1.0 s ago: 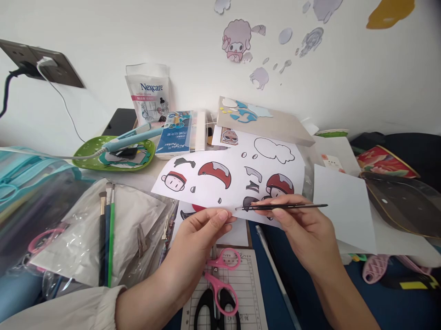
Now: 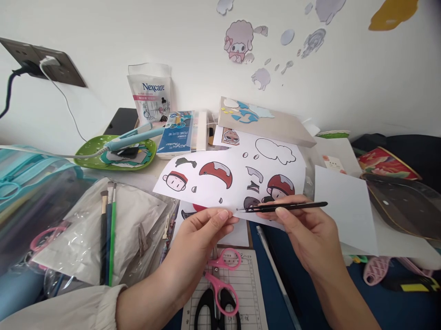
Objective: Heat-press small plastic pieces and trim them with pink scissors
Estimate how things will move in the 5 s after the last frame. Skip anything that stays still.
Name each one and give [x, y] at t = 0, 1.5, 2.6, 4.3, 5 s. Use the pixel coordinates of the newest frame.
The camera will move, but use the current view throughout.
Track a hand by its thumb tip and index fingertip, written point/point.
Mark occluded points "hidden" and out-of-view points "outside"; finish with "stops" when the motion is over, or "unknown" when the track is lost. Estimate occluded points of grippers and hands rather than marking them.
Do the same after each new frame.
tiny printed plastic piece: [237, 211] [239, 210] hidden [191, 190] [193, 191]

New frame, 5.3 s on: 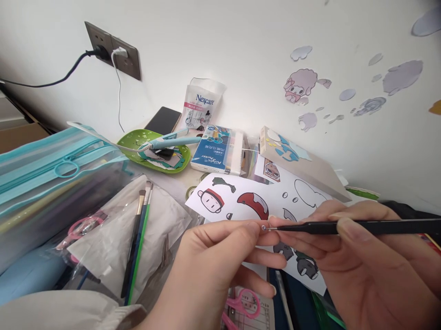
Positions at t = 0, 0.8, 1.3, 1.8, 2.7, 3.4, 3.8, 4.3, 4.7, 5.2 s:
black tweezers: [362, 227] [367, 233] [387, 248] hidden hidden hidden hidden hidden hidden hidden
pink-handled scissors: [239, 305] [239, 305] [239, 305] [239, 305] [239, 305] outside [235, 315] hidden hidden hidden
tiny printed plastic piece: [264, 228] [266, 230] [259, 226] [314, 305] hidden hidden hidden hidden hidden hidden
left hand: [272, 227]/[284, 239] [283, 225]/[283, 233] [275, 222]/[269, 242] [336, 313]/[330, 325] outside outside outside unknown
right hand: [334, 219]/[328, 225] [329, 221]/[322, 226] [382, 243]/[365, 236] unknown

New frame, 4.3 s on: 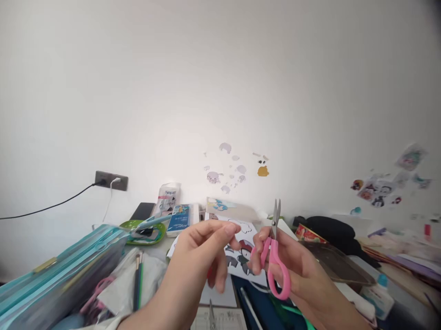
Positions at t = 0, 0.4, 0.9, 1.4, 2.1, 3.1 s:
pink-handled scissors: [275, 252] [259, 236] [271, 248] [266, 252] [262, 256] [263, 255]
tiny printed plastic piece: hidden [228, 224] [235, 230] [233, 233] [232, 240] [234, 233]
left hand: [240, 220]/[239, 250] [227, 218]/[202, 252] [233, 226]/[213, 263] [239, 227]/[239, 247] [238, 239]/[230, 245] [241, 227]/[233, 249]
right hand: [264, 259]/[259, 244] [230, 227]/[244, 233] [240, 234]/[254, 240] [241, 234]/[249, 240] [236, 239]/[249, 244] [235, 242]/[243, 240]

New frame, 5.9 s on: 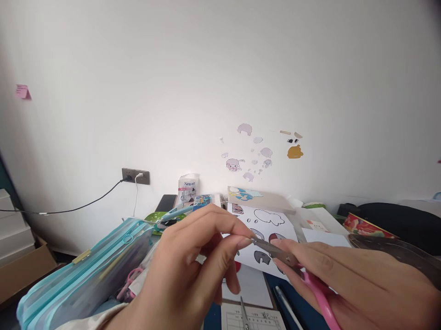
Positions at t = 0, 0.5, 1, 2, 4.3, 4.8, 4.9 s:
pink-handled scissors: [303, 274] [304, 273] [301, 270] [289, 271] [289, 275] [307, 277] [302, 278]
tiny printed plastic piece: [252, 239] [252, 240] [252, 237] [247, 229] [254, 242] [259, 248] [258, 249]
left hand: [259, 227]/[251, 235] [243, 228]/[250, 253] [249, 228]/[247, 250] [251, 224]/[250, 246] [258, 234]/[255, 258] [260, 244]/[256, 264] [262, 245]/[259, 264]
right hand: [292, 275]/[274, 248] [285, 277]/[271, 244] [287, 258]/[280, 259] [267, 267]/[271, 266] [281, 272]/[266, 272] [275, 257]/[264, 245] [272, 255]/[260, 244]

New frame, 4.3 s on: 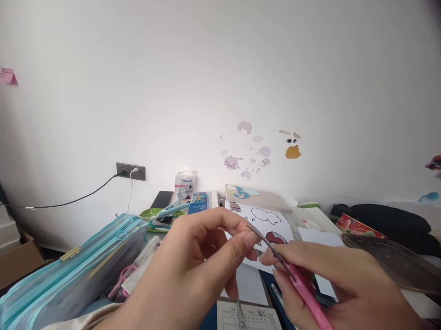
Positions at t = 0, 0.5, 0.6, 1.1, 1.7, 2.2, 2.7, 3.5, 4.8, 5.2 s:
pink-handled scissors: [292, 273] [315, 275] [309, 277] [313, 270] [282, 278] [286, 280] [286, 280] [312, 270] [302, 282] [301, 281]
left hand: [263, 230]/[260, 255] [265, 241]/[259, 262] [266, 242]/[262, 262] [266, 232]/[261, 252] [264, 233]/[262, 254] [267, 234]/[264, 255] [271, 232]/[262, 256] [266, 233]/[254, 254] [268, 233]/[271, 260] [264, 235]/[270, 262]
right hand: [283, 271]/[269, 270] [278, 254]/[269, 243] [276, 253]/[265, 241] [273, 259]/[279, 261] [262, 258]/[264, 260] [269, 259]/[270, 263] [272, 260]/[269, 269] [277, 253]/[275, 248] [290, 260]/[272, 259] [291, 261]/[269, 256]

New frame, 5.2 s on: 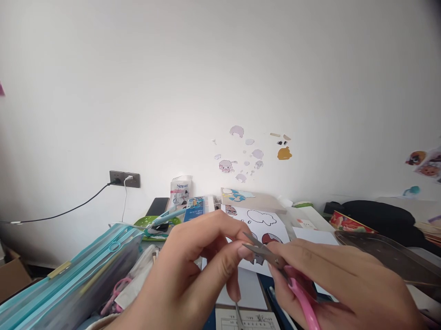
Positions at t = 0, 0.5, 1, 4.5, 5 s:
tiny printed plastic piece: [250, 247] [250, 247] [251, 251] [257, 253] [257, 252]
left hand: [251, 239]/[258, 266] [251, 238]/[258, 261] [251, 244]/[259, 269] [266, 243]/[256, 271] [267, 243]/[259, 272]
right hand: [282, 263]/[260, 259] [283, 262]/[265, 263] [292, 271]/[266, 262] unknown

